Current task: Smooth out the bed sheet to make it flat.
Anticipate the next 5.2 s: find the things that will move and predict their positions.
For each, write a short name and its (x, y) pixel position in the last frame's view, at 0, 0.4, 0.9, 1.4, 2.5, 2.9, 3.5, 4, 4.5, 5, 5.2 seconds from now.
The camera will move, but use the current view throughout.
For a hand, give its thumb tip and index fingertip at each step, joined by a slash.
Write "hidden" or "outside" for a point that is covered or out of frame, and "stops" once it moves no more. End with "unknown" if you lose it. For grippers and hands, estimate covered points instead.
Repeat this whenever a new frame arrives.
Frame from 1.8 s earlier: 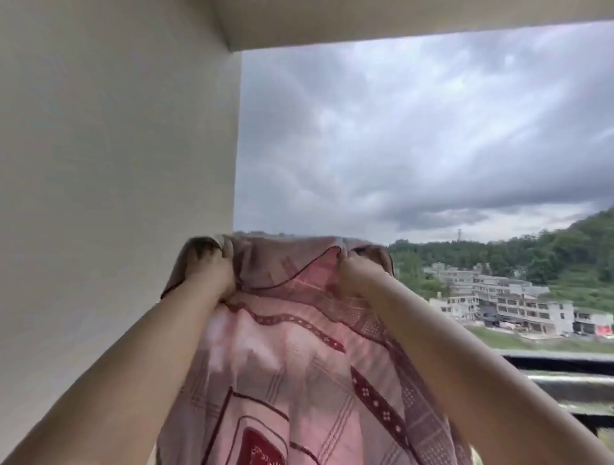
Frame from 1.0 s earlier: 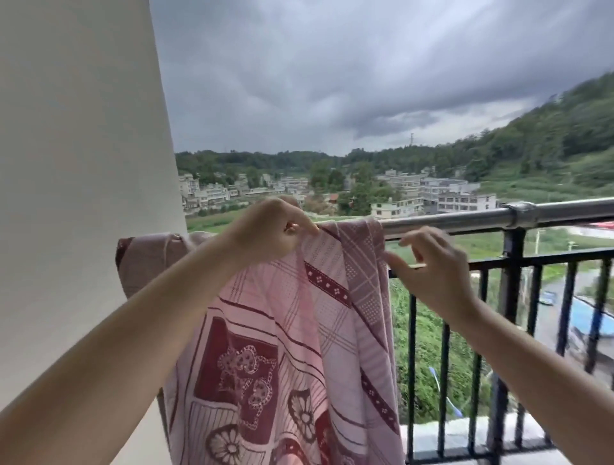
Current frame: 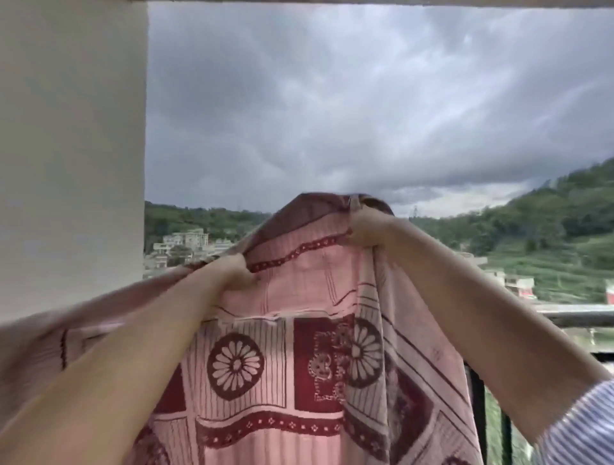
pink patterned bed sheet: (278, 345) (298, 448) (322, 459) (428, 398) (532, 430) (586, 426) outside outside outside outside outside
left hand: (261, 272)/(248, 262) (369, 322)/(364, 303) (407, 338)/(368, 321) (402, 234)/(397, 232) (519, 337)/(530, 336) (539, 300)/(530, 305) outside outside outside outside outside
right hand: (334, 240)/(353, 203) (410, 295)/(405, 285) outside (582, 214)/(569, 213) outside outside outside outside outside outside outside

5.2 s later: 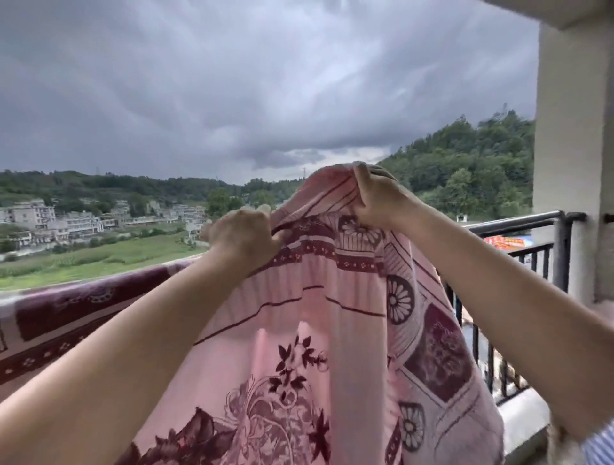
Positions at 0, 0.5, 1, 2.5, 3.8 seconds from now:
pink patterned bed sheet: (278, 336) (315, 301) (323, 341) (446, 286) (499, 273)
left hand: (287, 231)/(264, 224) (290, 248)/(284, 245) (361, 245)/(352, 243) (443, 248)/(447, 239) (494, 226)/(489, 223)
right hand: (350, 202)/(348, 159) (342, 220)/(326, 206) (397, 274)/(411, 277) (486, 255)/(487, 264) (519, 239)/(516, 242)

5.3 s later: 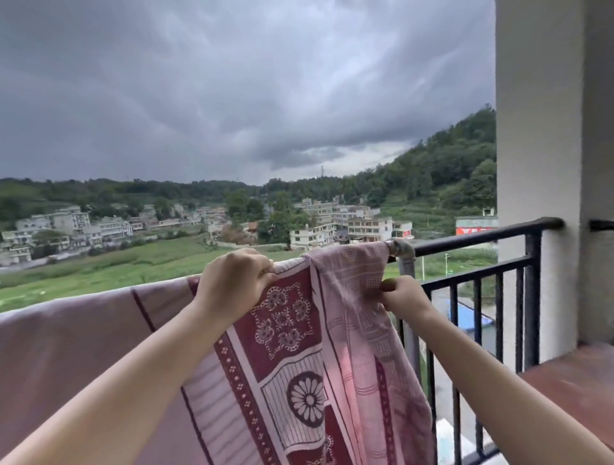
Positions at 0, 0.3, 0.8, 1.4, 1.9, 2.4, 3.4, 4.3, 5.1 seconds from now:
pink patterned bed sheet: (230, 364) (269, 339) (314, 343) (345, 397) (283, 406) (283, 406) (283, 406) hidden hidden
left hand: (278, 266)/(273, 261) (271, 234)/(268, 240) (320, 228)/(316, 239) (369, 264)/(358, 242) (335, 424)/(321, 404) unknown
right hand: (372, 296)/(379, 308) (414, 209)/(425, 227) (381, 225)/(387, 240) (418, 230)/(419, 242) (387, 410)/(368, 396) outside unknown

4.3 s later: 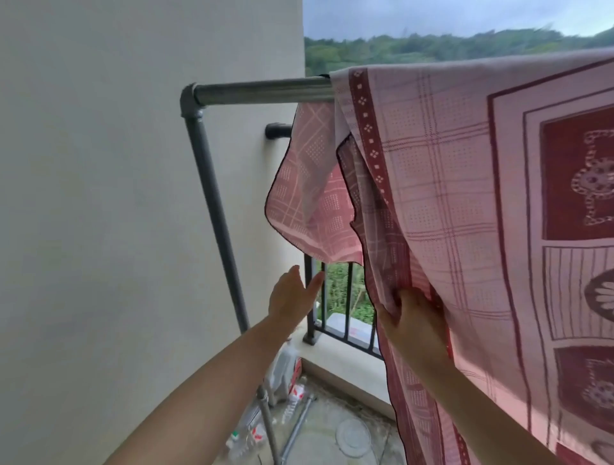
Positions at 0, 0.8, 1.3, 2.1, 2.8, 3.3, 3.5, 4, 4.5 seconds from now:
pink patterned bed sheet: (480, 249) (585, 349) (496, 178) (426, 225) (386, 146) (325, 213) (334, 218) (329, 170) (315, 214)
left hand: (319, 270)/(295, 264) (381, 318)/(389, 328) outside (321, 105)/(306, 102) outside/(211, 6) (190, 78)/(188, 88) (206, 143)/(209, 155) (185, 47)/(175, 55) (201, 76)/(205, 98)
right hand: (377, 303)/(396, 310) (452, 339)/(448, 378) outside (379, 113)/(385, 76) outside (272, 99)/(279, 59) (301, 98)/(300, 82) outside (248, 53)/(273, 77)

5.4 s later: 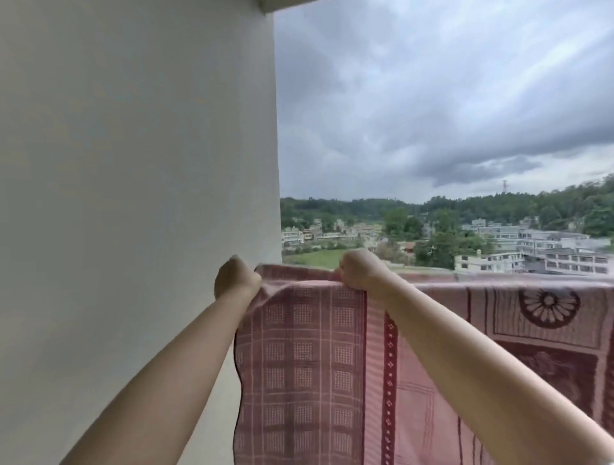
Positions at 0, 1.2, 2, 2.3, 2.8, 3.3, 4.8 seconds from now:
pink patterned bed sheet: (403, 369) outside outside outside outside outside outside

